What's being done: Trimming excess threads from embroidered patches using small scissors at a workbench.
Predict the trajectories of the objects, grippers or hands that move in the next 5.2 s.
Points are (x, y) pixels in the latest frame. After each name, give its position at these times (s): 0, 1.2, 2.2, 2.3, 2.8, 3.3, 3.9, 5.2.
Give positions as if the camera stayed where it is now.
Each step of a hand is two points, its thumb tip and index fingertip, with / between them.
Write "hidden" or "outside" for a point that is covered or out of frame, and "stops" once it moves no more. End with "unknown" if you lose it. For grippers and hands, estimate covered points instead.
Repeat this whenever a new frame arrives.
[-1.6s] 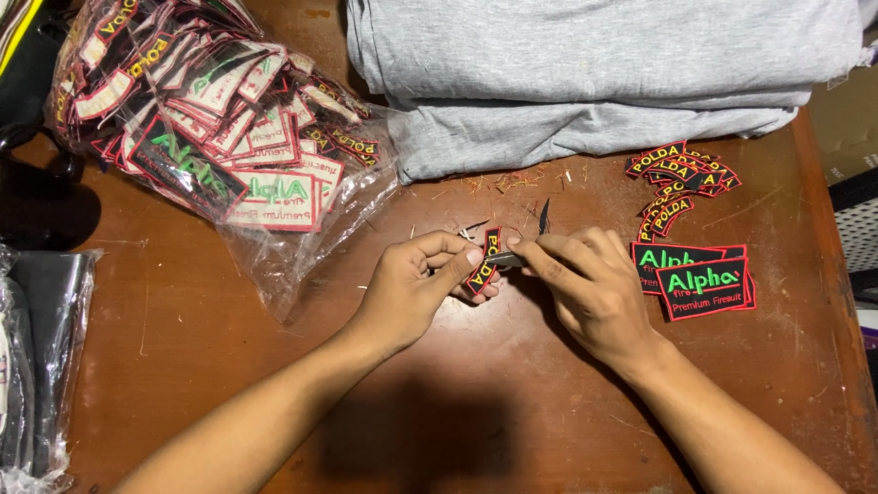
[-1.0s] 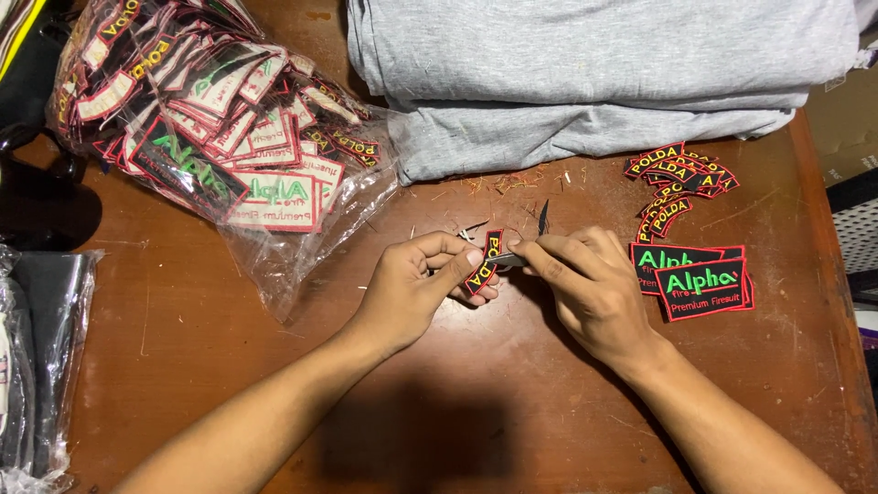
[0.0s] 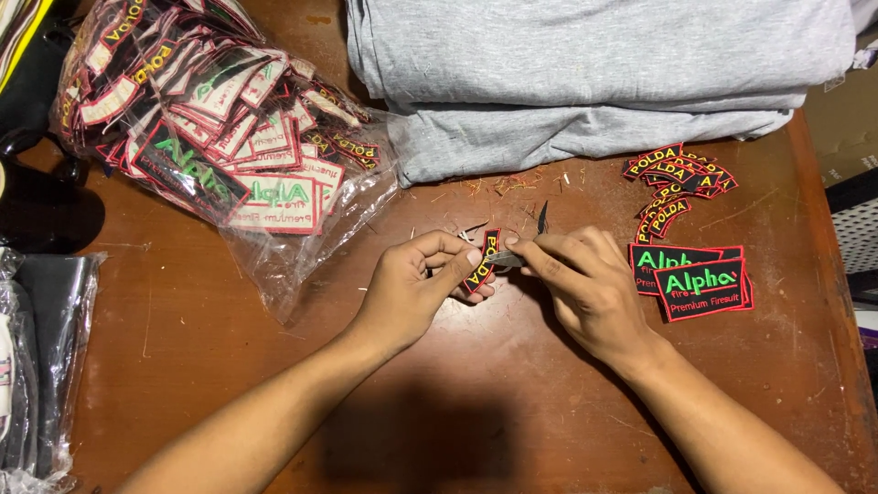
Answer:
yellow-handled thread snips: (519, 259) (518, 261) (532, 240) (520, 263) (535, 250) (531, 259) (523, 258) (531, 249)
right hand: (529, 268)/(515, 248) (530, 269)/(515, 252) (534, 257)/(533, 230) (524, 274)/(515, 258) (535, 263)/(525, 242) (535, 269)/(528, 260) (530, 268)/(521, 253) (533, 268)/(536, 234)

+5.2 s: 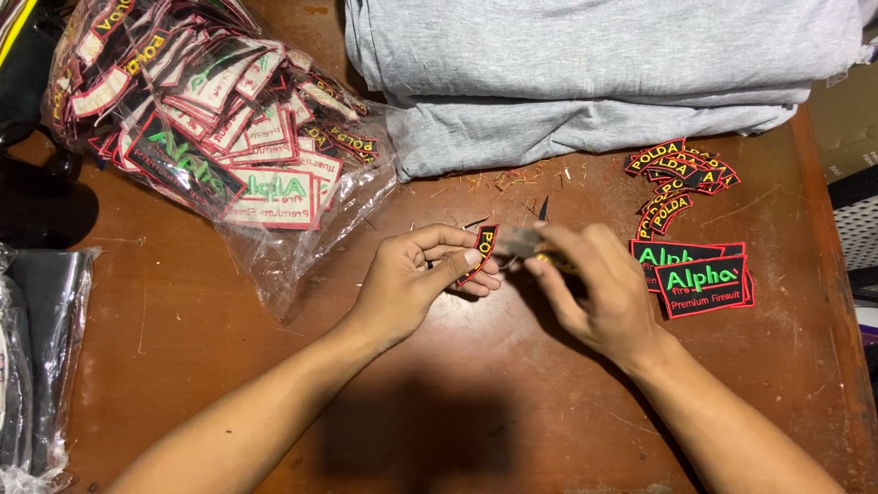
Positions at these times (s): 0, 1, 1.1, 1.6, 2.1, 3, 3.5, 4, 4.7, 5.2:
curved black POLDA patch with red border: (480, 255) (485, 268) (486, 271) (486, 272) (483, 266) (480, 275) (482, 274) (486, 273) stops
yellow-handled thread snips: (531, 246) (527, 256) (527, 257) (526, 258) (538, 249) (525, 261) (525, 261) (530, 254) (523, 260) (521, 265)
left hand: (478, 256)/(487, 245) (481, 262)/(492, 260) (481, 264)/(492, 262) (483, 265)/(493, 264) (479, 259)/(490, 256) (481, 266)/(491, 269) (481, 265)/(491, 268) (481, 264)/(494, 265) (486, 273)/(497, 250) (490, 282)/(498, 262)
right hand: (533, 264)/(537, 230) (522, 270)/(515, 247) (522, 271)/(513, 248) (523, 271)/(513, 250) (533, 263)/(526, 238) (522, 275)/(512, 256) (519, 275)/(509, 253) (522, 270)/(514, 244) (523, 270)/(521, 236) (522, 275)/(517, 243)

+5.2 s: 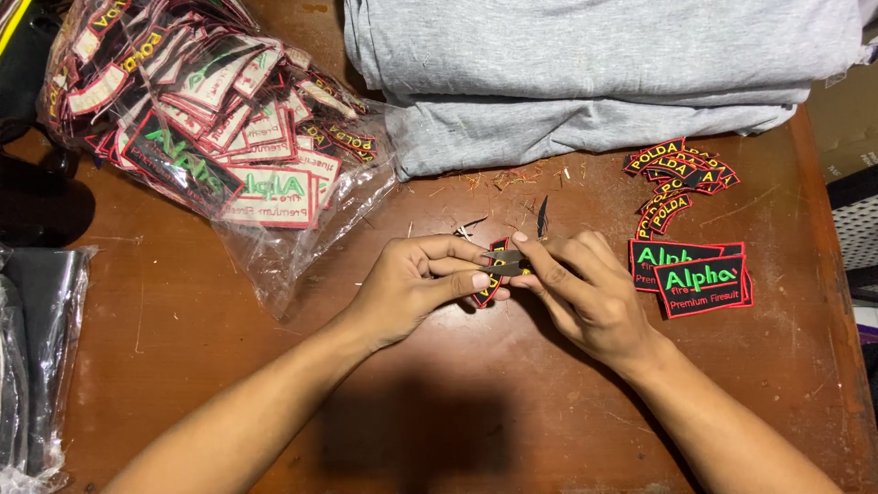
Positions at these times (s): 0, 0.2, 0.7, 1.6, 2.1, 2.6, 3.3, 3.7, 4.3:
curved black POLDA patch with red border: (491, 274) (492, 276) (491, 275) (488, 267) (484, 256) (487, 267) stops
yellow-handled thread snips: (520, 265) (519, 265) (519, 265) (527, 258) (538, 242) (541, 242) (524, 252) stops
left hand: (490, 283)/(498, 262) (490, 281)/(499, 263) (489, 283)/(497, 262) (483, 272)/(492, 255) (476, 258)/(487, 244) (480, 266)/(494, 250) (488, 274)/(492, 264) (485, 267)/(490, 257) (479, 260)/(495, 259)
right hand: (521, 275)/(517, 244) (520, 276)/(517, 245) (516, 274)/(513, 245) (528, 267)/(524, 246) (538, 252)/(536, 220) (536, 254)/(531, 226) (533, 263)/(519, 241) (536, 259)/(524, 239) (529, 263)/(517, 244)

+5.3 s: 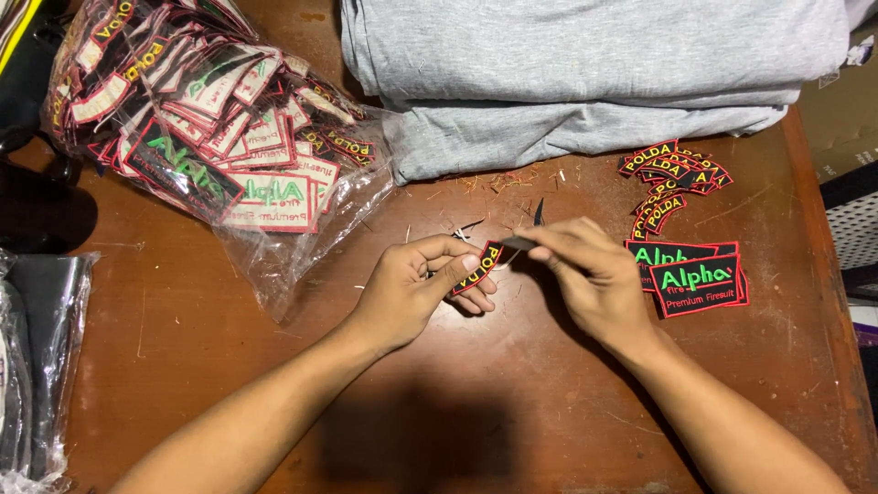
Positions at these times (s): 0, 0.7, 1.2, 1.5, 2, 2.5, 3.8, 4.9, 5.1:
yellow-handled thread snips: (531, 244) (529, 246) (529, 250) (527, 249) (520, 252) stops
right hand: (529, 249)/(516, 232) (531, 259)/(523, 233) (544, 254)/(523, 240) (528, 257)/(517, 236) (517, 265)/(509, 238) (523, 263)/(511, 242) stops

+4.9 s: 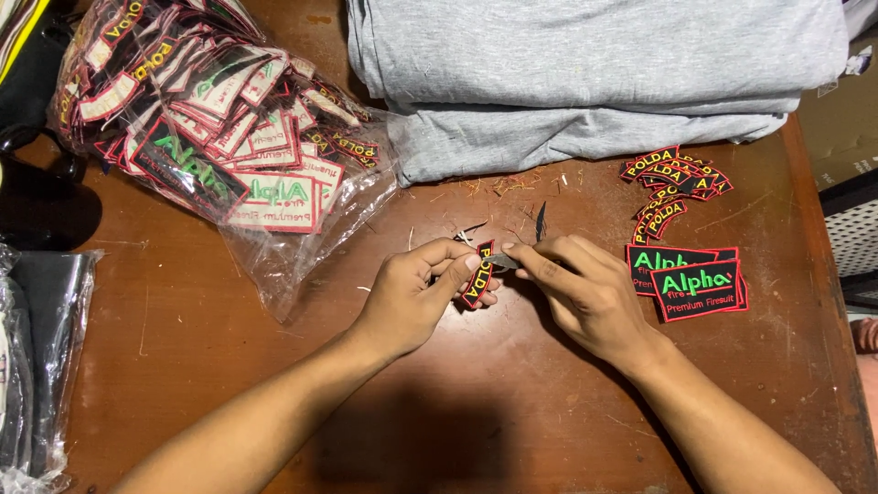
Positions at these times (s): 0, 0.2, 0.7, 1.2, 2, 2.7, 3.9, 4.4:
yellow-handled thread snips: (520, 261) (523, 256) (531, 248) (524, 254) (525, 258) (540, 295) (534, 300) (540, 291)
left hand: (482, 261)/(495, 270) (480, 259)/(493, 268) (478, 256)/(489, 262) (477, 257)/(491, 262) (470, 249)/(483, 255) (471, 252)/(481, 246) (485, 273)/(485, 250) (489, 274)/(485, 241)
right hand: (524, 273)/(508, 255) (526, 266)/(510, 249) (533, 260)/(522, 236) (526, 268)/(517, 242) (528, 273)/(519, 242) (507, 296)/(512, 267) (511, 285)/(513, 288) (521, 277)/(517, 277)

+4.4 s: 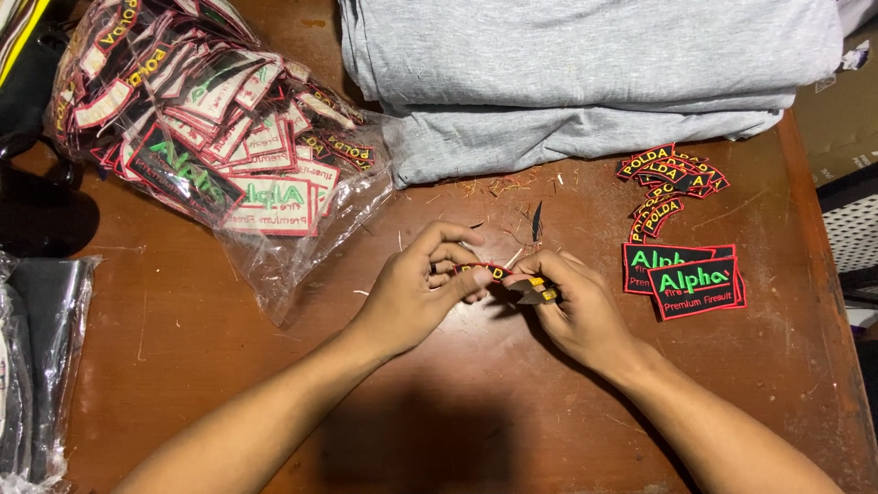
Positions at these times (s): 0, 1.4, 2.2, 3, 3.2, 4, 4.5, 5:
curved black POLDA patch with red border: (488, 273) (485, 260) (506, 271) (499, 280) (504, 288) (481, 262) (481, 269) (481, 272)
yellow-handled thread snips: (536, 291) (589, 260) (551, 293) (550, 296) (549, 298) (527, 254) (529, 261) (524, 266)
left hand: (484, 275)/(480, 241) (478, 265)/(479, 245) (483, 276)/(492, 269) (486, 283)/(496, 280) (492, 289)/(498, 289) (471, 256)/(480, 255) (476, 262)/(487, 264) (477, 265)/(487, 266)
right hand: (517, 277)/(513, 277) (553, 238)/(535, 262) (505, 278)/(509, 264) (512, 273)/(511, 279) (514, 278)/(511, 294) (516, 272)/(509, 248) (518, 275)/(508, 255) (521, 278)/(506, 259)

